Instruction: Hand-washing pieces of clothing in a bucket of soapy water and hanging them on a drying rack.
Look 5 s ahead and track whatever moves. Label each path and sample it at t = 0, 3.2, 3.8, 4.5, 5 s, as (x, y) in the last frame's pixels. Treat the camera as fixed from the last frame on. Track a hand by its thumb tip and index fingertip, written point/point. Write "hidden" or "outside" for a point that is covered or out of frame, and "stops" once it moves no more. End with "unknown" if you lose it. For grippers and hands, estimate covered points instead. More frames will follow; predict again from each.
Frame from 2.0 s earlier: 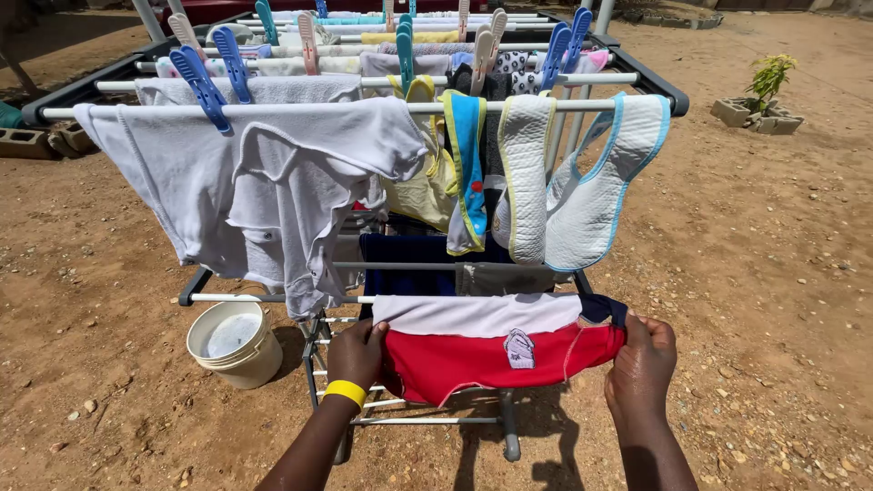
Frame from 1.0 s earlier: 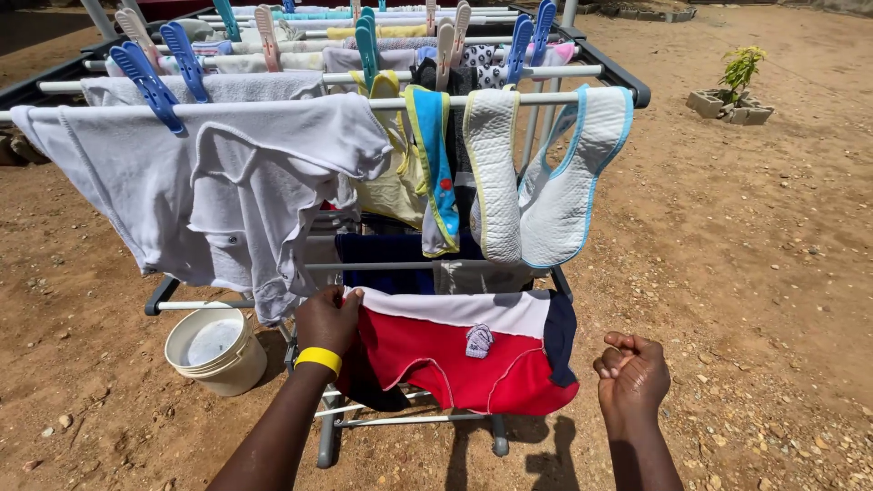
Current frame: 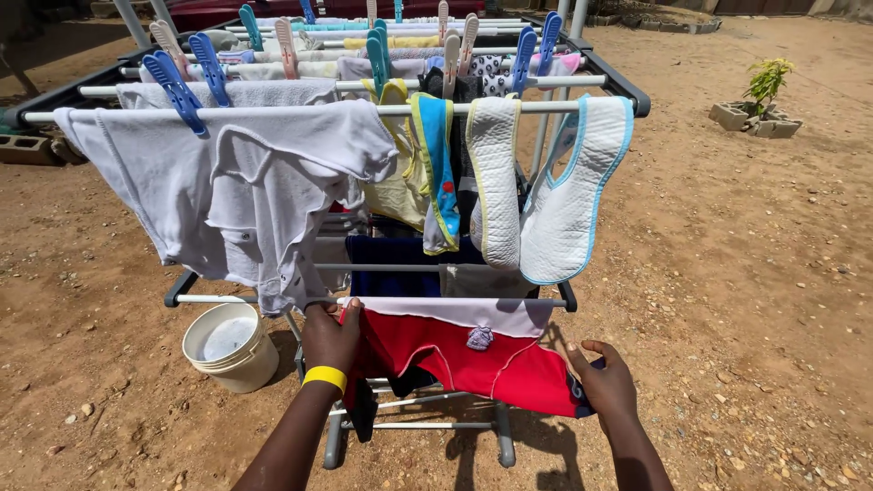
left hand: (354, 301)/(330, 311) (112, 459)/(112, 467) (198, 265)/(199, 271) (256, 266)/(262, 272) (266, 264)/(270, 277)
right hand: (569, 349)/(584, 350) (297, 434)/(307, 441) (256, 267)/(260, 277) (288, 306)/(300, 304) (256, 268)/(259, 269)

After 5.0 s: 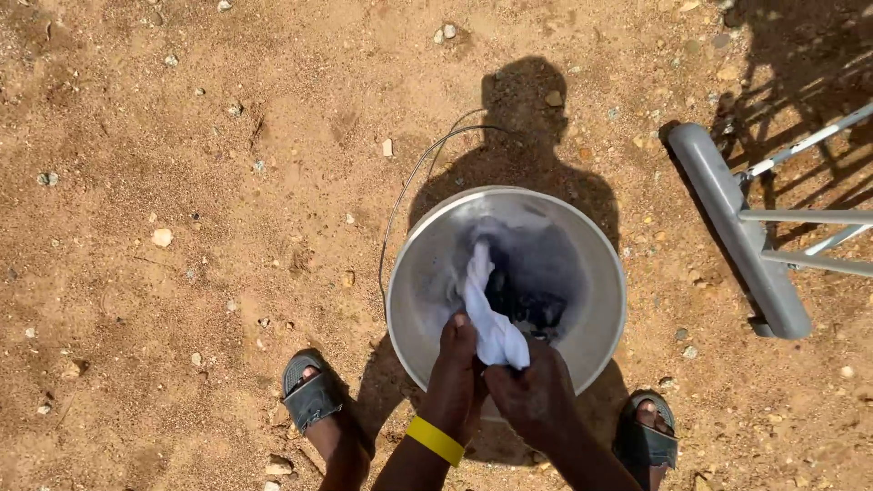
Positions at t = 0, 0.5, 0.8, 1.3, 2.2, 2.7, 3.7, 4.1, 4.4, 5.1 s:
small black shorts: (525, 303) (519, 299) (530, 300) (516, 285) (469, 271) (473, 313) (503, 289) (487, 326) (493, 337) (516, 328)
small white cloth: (491, 316) (506, 348) (464, 303) (452, 297) (503, 250) stops
left hand: (464, 309)/(475, 306) (498, 315)/(516, 323) (455, 301)/(459, 283) (489, 317)/(494, 316) (483, 294)/(443, 264) (441, 275)/(472, 285) (475, 291)/(469, 282) (461, 286)/(486, 295) (480, 296)/(492, 312) (533, 323)/(527, 308)
right hand: (492, 367)/(482, 347) (540, 256)/(507, 267) (570, 283)/(569, 262) (527, 284)/(531, 264) (491, 262)/(510, 254) (434, 374)/(438, 369) (514, 293)/(513, 267) (447, 348)/(462, 349) (499, 258)/(512, 289) (536, 318)/(551, 303)

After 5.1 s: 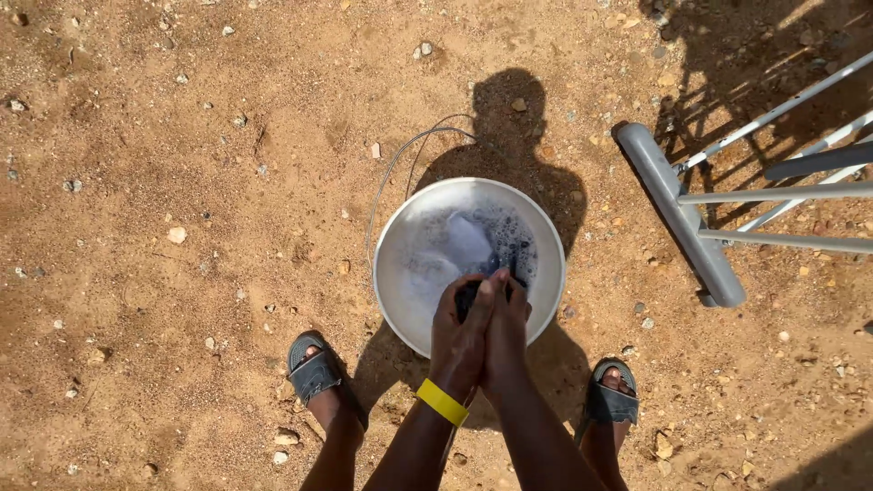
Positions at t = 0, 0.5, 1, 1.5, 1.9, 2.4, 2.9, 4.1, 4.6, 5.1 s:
small black shorts: (475, 293) (497, 340) (478, 356) (480, 366) outside hidden hidden hidden hidden hidden
left hand: (483, 285)/(484, 278) (550, 346)/(560, 326) (492, 272)/(500, 302) (465, 300)/(487, 300) outside unknown
right hand: (492, 287)/(507, 278) (453, 398)/(441, 371) (439, 355)/(459, 325) (463, 368)/(469, 328) outside unknown

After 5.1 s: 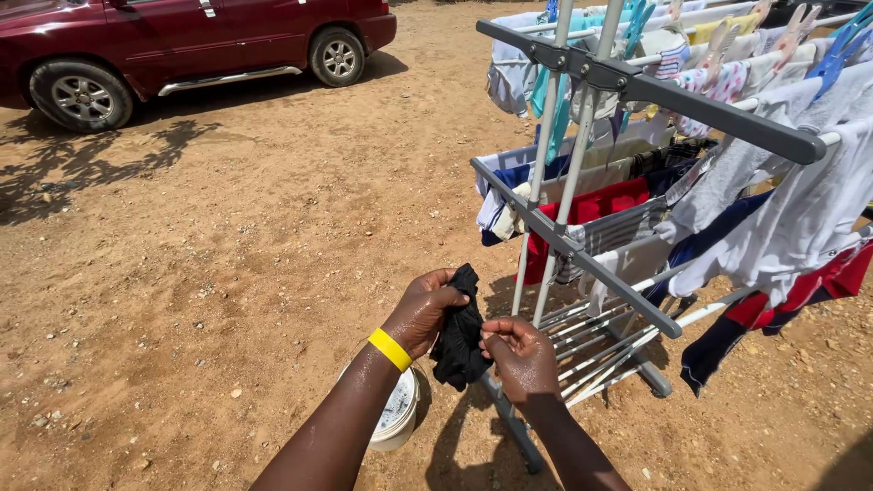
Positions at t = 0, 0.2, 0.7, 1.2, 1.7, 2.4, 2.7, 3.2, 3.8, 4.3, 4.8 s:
small black shorts: (458, 334) (470, 335) (447, 343) (483, 323) (457, 339) (471, 329) (500, 299) (471, 332) (454, 359) (472, 363) (455, 325)
left hand: (463, 297)/(469, 280) (471, 305)/(469, 280) (474, 313)/(470, 308) (485, 350)/(486, 295) (465, 290)/(463, 302) (465, 345)/(469, 317) (454, 319)/(459, 329) (431, 295)/(447, 294) (447, 308)/(462, 314) (440, 313)/(458, 315) (437, 290)/(471, 296)
right hand: (492, 336)/(495, 334) (482, 322)/(478, 303) (441, 323)/(436, 323) (502, 316)/(480, 307) (478, 300)/(462, 297) (502, 262)/(500, 262) (569, 260)/(565, 260) (529, 335)/(532, 331) (485, 329)/(483, 335) (509, 317)/(503, 319) (468, 337)/(474, 328)

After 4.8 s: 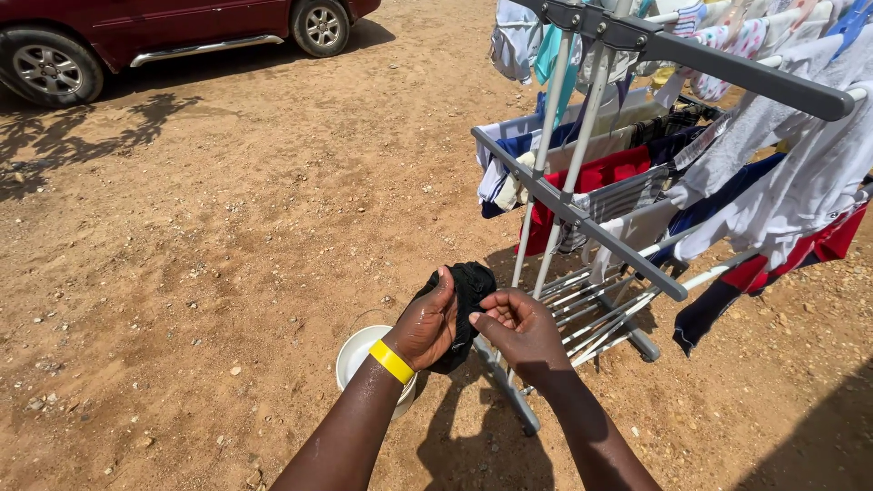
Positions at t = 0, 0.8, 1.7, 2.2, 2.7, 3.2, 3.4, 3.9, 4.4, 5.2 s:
small black shorts: (464, 307) (483, 312) (510, 362) (597, 376) (638, 389) (709, 432) (764, 441) outside outside (759, 238)
right hand: (476, 319)/(482, 309) (530, 257)/(525, 248) (591, 339)/(598, 316) (673, 338)/(661, 311) (748, 340)/(742, 320) (800, 388)/(794, 380) (849, 401)/(839, 388) outside outside (804, 224)/(787, 220)

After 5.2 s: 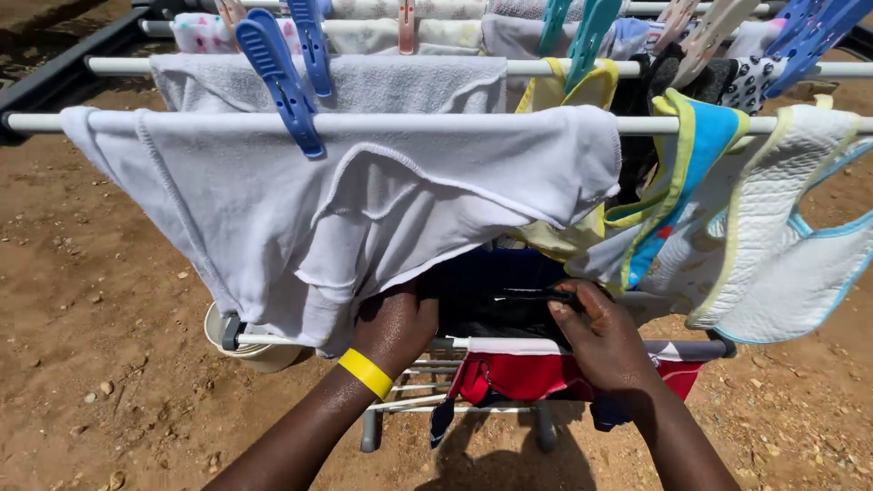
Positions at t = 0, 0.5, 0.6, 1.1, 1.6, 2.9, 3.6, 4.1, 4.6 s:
small black shorts: (494, 303) (517, 305) (529, 299) (519, 285) (514, 309) (506, 325) (474, 342) stops
left hand: (430, 295)/(419, 307) (436, 298)/(433, 295) (449, 282)/(442, 283) (449, 242)/(436, 242) (449, 293)/(447, 292) (434, 313)/(422, 299) outside outside outside
right hand: (555, 309)/(555, 296) (612, 292)/(609, 270) (622, 280)/(619, 259) (589, 243)/(592, 239) (601, 284)/(593, 271) (594, 302)/(587, 284) (503, 400)/(500, 357) outside/(422, 482) outside

